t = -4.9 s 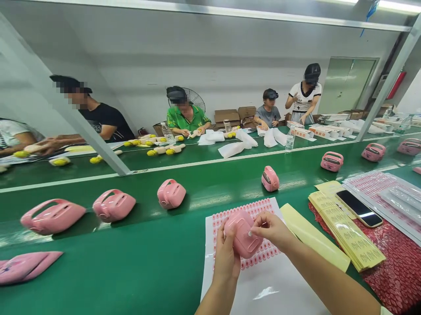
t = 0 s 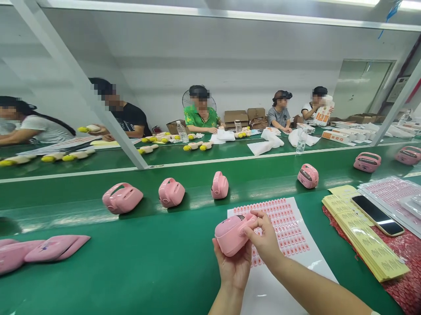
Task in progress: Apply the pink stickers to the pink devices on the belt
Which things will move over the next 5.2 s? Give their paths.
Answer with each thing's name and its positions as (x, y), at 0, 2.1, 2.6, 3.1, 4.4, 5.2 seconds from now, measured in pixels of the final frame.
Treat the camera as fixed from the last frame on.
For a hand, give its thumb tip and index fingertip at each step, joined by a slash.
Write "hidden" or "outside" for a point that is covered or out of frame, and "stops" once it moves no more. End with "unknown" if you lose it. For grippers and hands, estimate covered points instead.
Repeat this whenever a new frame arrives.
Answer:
pink device with handle: (234, 234) (262, 225) (267, 251) (268, 252) hidden (240, 241)
right hand: (243, 230)/(246, 235) (256, 240)/(257, 239) (263, 235)/(267, 235) (265, 240)/(270, 238) (253, 214)/(254, 209) (257, 237)/(251, 243)

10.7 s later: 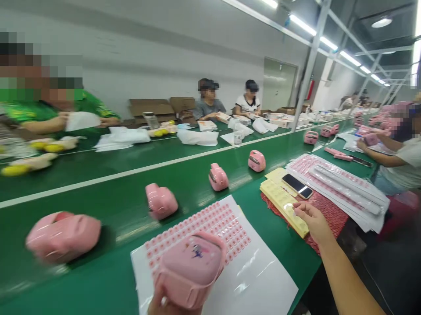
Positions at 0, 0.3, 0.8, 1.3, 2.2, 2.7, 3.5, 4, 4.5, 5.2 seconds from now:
pink device with handle: hidden (200, 263) (202, 261) (195, 262) (183, 262) (169, 268) (172, 268) (173, 260) (205, 261) (204, 267)
right hand: (291, 210)/(294, 215) (212, 249)/(222, 250) (204, 252)/(210, 256) (227, 213)/(227, 216) (218, 205)/(217, 209) (181, 259)/(187, 262) (188, 249)/(191, 222) (218, 201)/(217, 204) (196, 253)/(202, 249) (204, 272)/(194, 253)

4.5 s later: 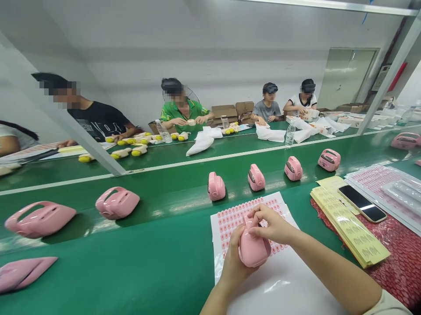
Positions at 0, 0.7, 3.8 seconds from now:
pink device with handle: (253, 243) (253, 248) (176, 256)
left hand: (259, 256)/(241, 229) (259, 259)/(241, 232) (265, 256)/(267, 249)
right hand: (248, 234)/(253, 232) (253, 253)/(247, 233) (196, 237)/(195, 223)

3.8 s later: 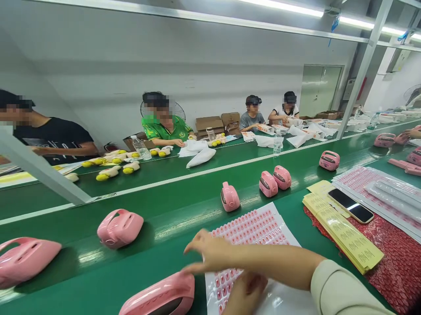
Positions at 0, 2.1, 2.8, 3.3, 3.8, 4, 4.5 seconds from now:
pink device with handle: (120, 228) hidden hidden (257, 270) (261, 268) (260, 268) (229, 270)
right hand: (184, 269)/(183, 251) (348, 236)/(349, 234) (365, 250)/(371, 254) (291, 259)/(296, 258) (267, 266)/(271, 266) (265, 263)/(271, 265) (337, 237)/(338, 240)

